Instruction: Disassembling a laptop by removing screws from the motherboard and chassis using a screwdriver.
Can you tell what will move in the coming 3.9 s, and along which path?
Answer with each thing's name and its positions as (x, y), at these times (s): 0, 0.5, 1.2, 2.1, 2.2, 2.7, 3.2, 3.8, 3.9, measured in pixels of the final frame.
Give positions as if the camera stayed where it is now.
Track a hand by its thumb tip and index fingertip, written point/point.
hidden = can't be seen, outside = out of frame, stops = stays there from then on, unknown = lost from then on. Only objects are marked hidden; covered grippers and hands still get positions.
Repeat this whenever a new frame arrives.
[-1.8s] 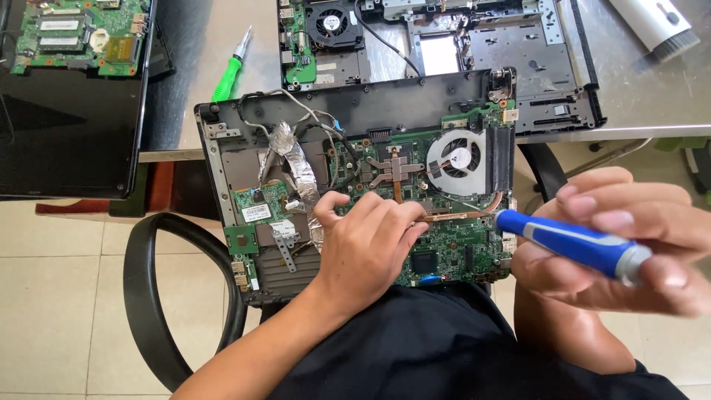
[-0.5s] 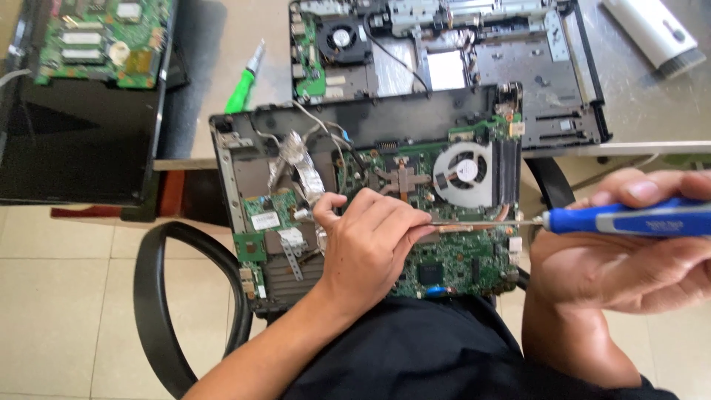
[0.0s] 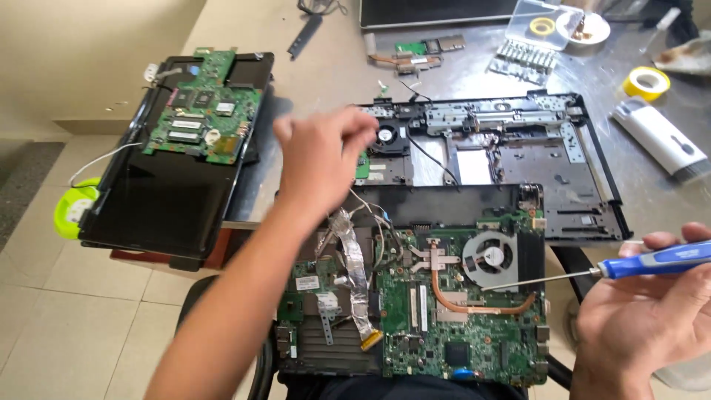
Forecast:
blue-handled screwdriver: (617, 268) (596, 271) (606, 275) (504, 268) (506, 265) (500, 268) (502, 270) (585, 264) (621, 270)
laptop base with green motherboard and silver fan: (411, 283) (411, 283) (411, 283) (401, 266) stops
left hand: (373, 133)/(376, 122) (362, 81)/(367, 84) (361, 57)/(366, 49) (449, 275)/(448, 242) (449, 275)/(446, 241) (448, 276)/(446, 244) (446, 273)/(448, 246) (442, 269)/(446, 250) (440, 270)/(446, 250)
right hand: outside/(705, 243) (669, 249)/(644, 233) (684, 258)/(681, 242) (487, 302)/(489, 229) (487, 299)/(487, 229) (503, 291)/(487, 234) (501, 295)/(486, 236) (549, 285)/(545, 209) (574, 281)/(573, 216)

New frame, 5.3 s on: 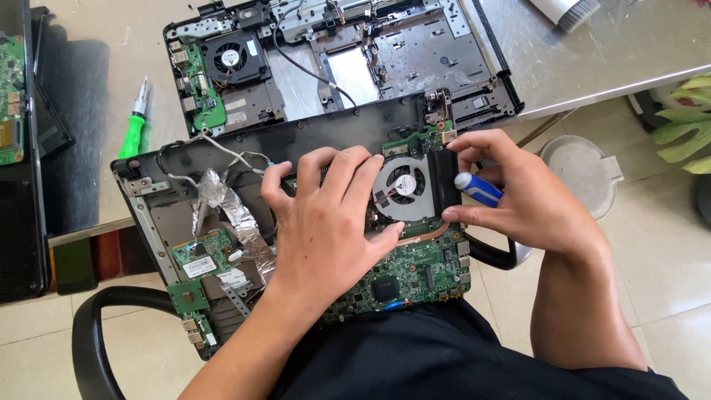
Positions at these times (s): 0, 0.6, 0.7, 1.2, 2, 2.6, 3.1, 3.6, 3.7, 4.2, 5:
blue-handled screwdriver: (480, 190) (478, 196) (480, 185) (474, 159) (471, 162) (495, 168) (482, 175) (488, 175) (486, 174) (483, 175) hidden
laptop base with green motherboard and silver fan: (306, 222) (304, 223) (304, 221) (298, 219) (303, 219) (298, 213) (300, 207) stops
left hand: (398, 225)/(373, 161) (397, 230)/(372, 166) (399, 229)/(372, 163) (399, 225)/(373, 164) (400, 222)/(376, 165) (391, 208)/(374, 161) (383, 170)/(377, 152) (386, 164)/(376, 150) stops
right hand: (449, 219)/(452, 150) (446, 218)/(450, 153) (445, 200)/(449, 150) (441, 158)/(444, 151) (451, 159)/(451, 148) (448, 159)/(454, 150) (453, 165)/(460, 162) stops

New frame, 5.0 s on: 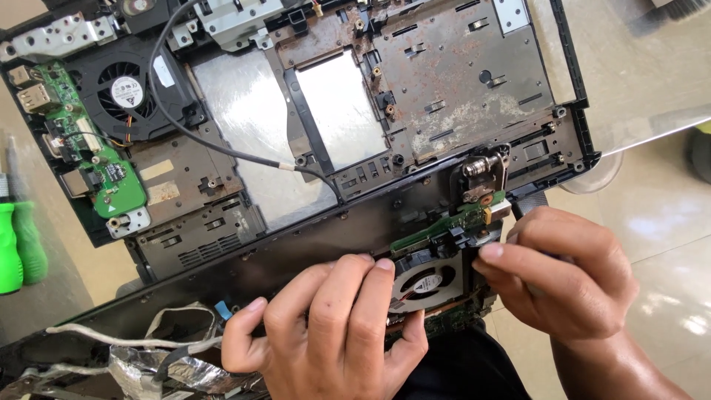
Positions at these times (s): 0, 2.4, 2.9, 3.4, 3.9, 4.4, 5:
blue-handled screwdriver: hidden (525, 158) (524, 214) (664, 205) (597, 214) outside outside
laptop base with green motherboard and silver fan: (278, 322) (307, 329) (307, 329) (307, 329) (307, 329) (307, 329) (294, 318)
left hand: (402, 302)/(381, 264) outside outside outside outside outside/(144, 375) (413, 313)/(373, 241)
right hand: (488, 260)/(494, 250) (543, 103)/(510, 135) (624, 141)/(600, 152) outside outside/(658, 194) outside outside

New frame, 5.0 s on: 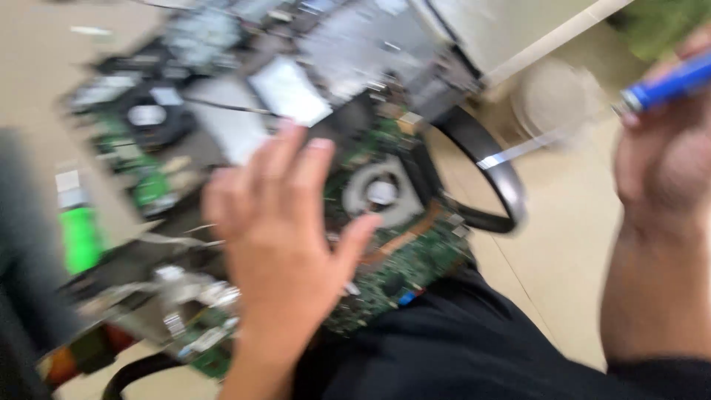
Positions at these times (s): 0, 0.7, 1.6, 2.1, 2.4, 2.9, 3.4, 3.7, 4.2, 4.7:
blue-handled screwdriver: (628, 102) outside outside outside (457, 22) (485, 61) (439, 126) (432, 152) (515, 100) (508, 115)
laptop base with green motherboard and silver fan: (294, 244) (298, 277) (254, 310) (258, 308) (258, 308) (258, 308) (258, 308) (258, 308) (258, 308) (272, 263)
left hand: (376, 211)/(320, 145) (369, 218)/(309, 166) (329, 264)/(284, 206) (176, 218)/(111, 153) (214, 227)/(210, 181) (209, 238)/(216, 209) (222, 202)/(225, 163) (252, 206)/(259, 171) (370, 235)/(253, 192) (373, 215)/(347, 184)
right hand: outside/(704, 43) outside outside outside outside (590, 40)/(545, 9) (522, 139)/(557, 102) (510, 166)/(535, 135) (612, 87)/(600, 69) (619, 124)/(592, 66)

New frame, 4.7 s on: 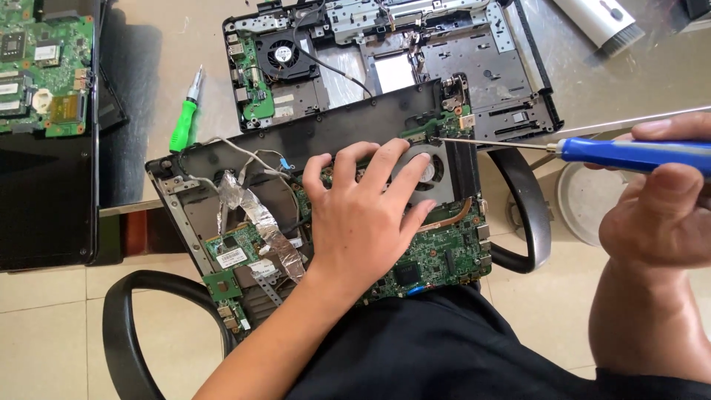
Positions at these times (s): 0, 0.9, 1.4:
blue-handled screwdriver: (578, 150) (563, 174) (584, 184)
left hand: (428, 199)/(420, 162) (433, 180)/(411, 147) (431, 165)/(421, 165)
right hand: (675, 175)/(661, 132) (636, 205)/(689, 200) outside/(659, 175)

